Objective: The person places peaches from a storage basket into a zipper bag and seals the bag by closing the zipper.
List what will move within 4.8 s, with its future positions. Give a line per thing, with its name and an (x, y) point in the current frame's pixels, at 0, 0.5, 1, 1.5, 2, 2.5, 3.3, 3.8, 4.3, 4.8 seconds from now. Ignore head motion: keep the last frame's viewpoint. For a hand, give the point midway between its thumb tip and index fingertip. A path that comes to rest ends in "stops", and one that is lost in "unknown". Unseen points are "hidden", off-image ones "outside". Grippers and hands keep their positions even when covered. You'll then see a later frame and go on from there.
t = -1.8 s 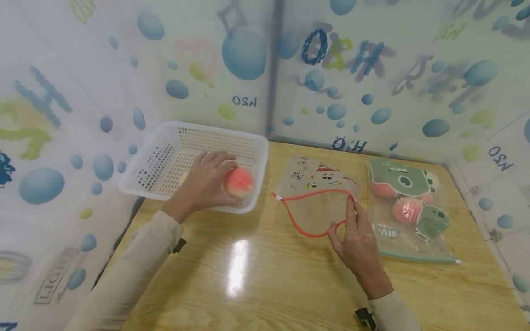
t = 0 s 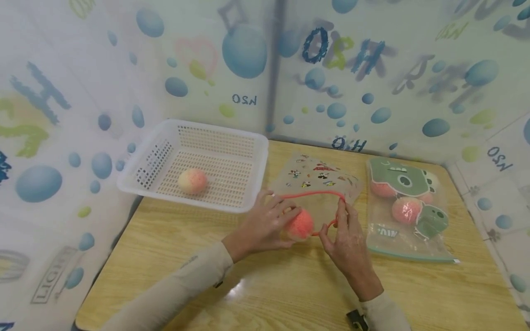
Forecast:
pink and yellow peach: (300, 224) (305, 225) (307, 208) (319, 195) stops
left hand: (293, 226) (297, 228) (290, 223) (273, 213) (257, 206) (246, 201) (214, 179) (195, 173) stops

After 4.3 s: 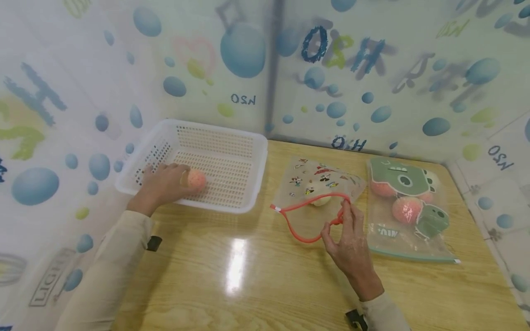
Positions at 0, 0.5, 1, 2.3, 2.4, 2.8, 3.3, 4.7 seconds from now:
pink and yellow peach: (194, 181) (195, 179) (201, 180) (247, 183) (249, 184) (263, 192) (282, 211) (307, 213)
left hand: (191, 176) (192, 174) (199, 177) (240, 187) (242, 187) (253, 196) (271, 216) (285, 229)

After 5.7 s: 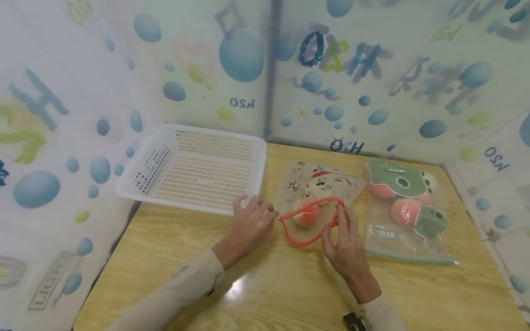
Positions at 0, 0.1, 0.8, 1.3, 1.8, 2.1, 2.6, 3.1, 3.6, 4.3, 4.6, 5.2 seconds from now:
pink and yellow peach: (318, 191) (318, 191) (321, 188) (316, 188) (310, 189) (310, 190) (312, 191) (310, 186) stops
pink and yellow peach: (306, 214) (306, 214) (313, 209) (317, 194) (340, 191) (340, 192) (341, 193) stops
clear cartoon-print bag with red zipper: (317, 197) (317, 197) (321, 198) (324, 192) (330, 191) (331, 192) (332, 192) (333, 196) stops
left hand: (270, 217) (270, 217) (272, 205) (272, 192) (271, 180) (272, 181) (272, 181) (279, 197) (283, 204) (282, 207) (280, 209) (276, 208)
right hand: (329, 216) (330, 215) (351, 207) (361, 204) (385, 198) (386, 207) (387, 207) (351, 217) (286, 207) (288, 208) (288, 209) (293, 208)

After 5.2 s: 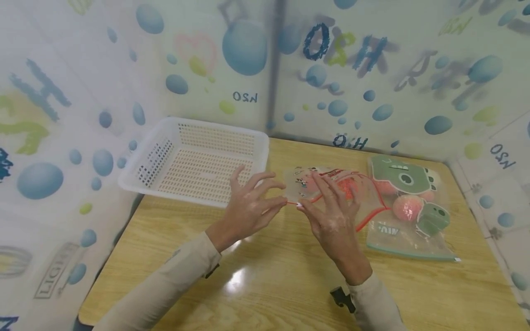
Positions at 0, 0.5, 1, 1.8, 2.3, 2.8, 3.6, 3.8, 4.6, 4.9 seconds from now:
right hand: (296, 204) (301, 204) (302, 205) (307, 204) (312, 208) (320, 209) (329, 210) (333, 211) (342, 216) (340, 218)

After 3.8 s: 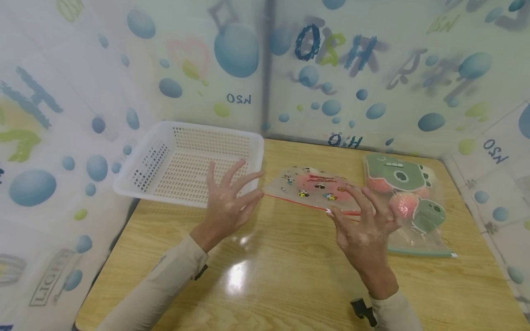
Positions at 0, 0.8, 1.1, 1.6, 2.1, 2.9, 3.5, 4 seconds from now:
right hand: (326, 210) (335, 215) (334, 216) (331, 213) (332, 212) (340, 213) (344, 214) (347, 215)

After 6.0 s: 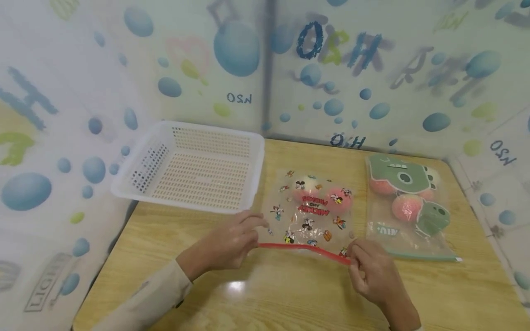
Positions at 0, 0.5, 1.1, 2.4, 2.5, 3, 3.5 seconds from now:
pink and yellow peach: (306, 189) (293, 203) (292, 202) (295, 172) stops
pink and yellow peach: (340, 200) (332, 212) (331, 211) (330, 174) stops
clear cartoon-print bag with red zipper: (310, 215) (305, 239) (304, 232) (306, 188) stops
left hand: (249, 244) (266, 261) (284, 255) (292, 203) (292, 202) (291, 208) (281, 213)
right hand: (350, 264) (333, 252) (310, 245) (307, 198) (308, 196) (309, 206) (312, 214)

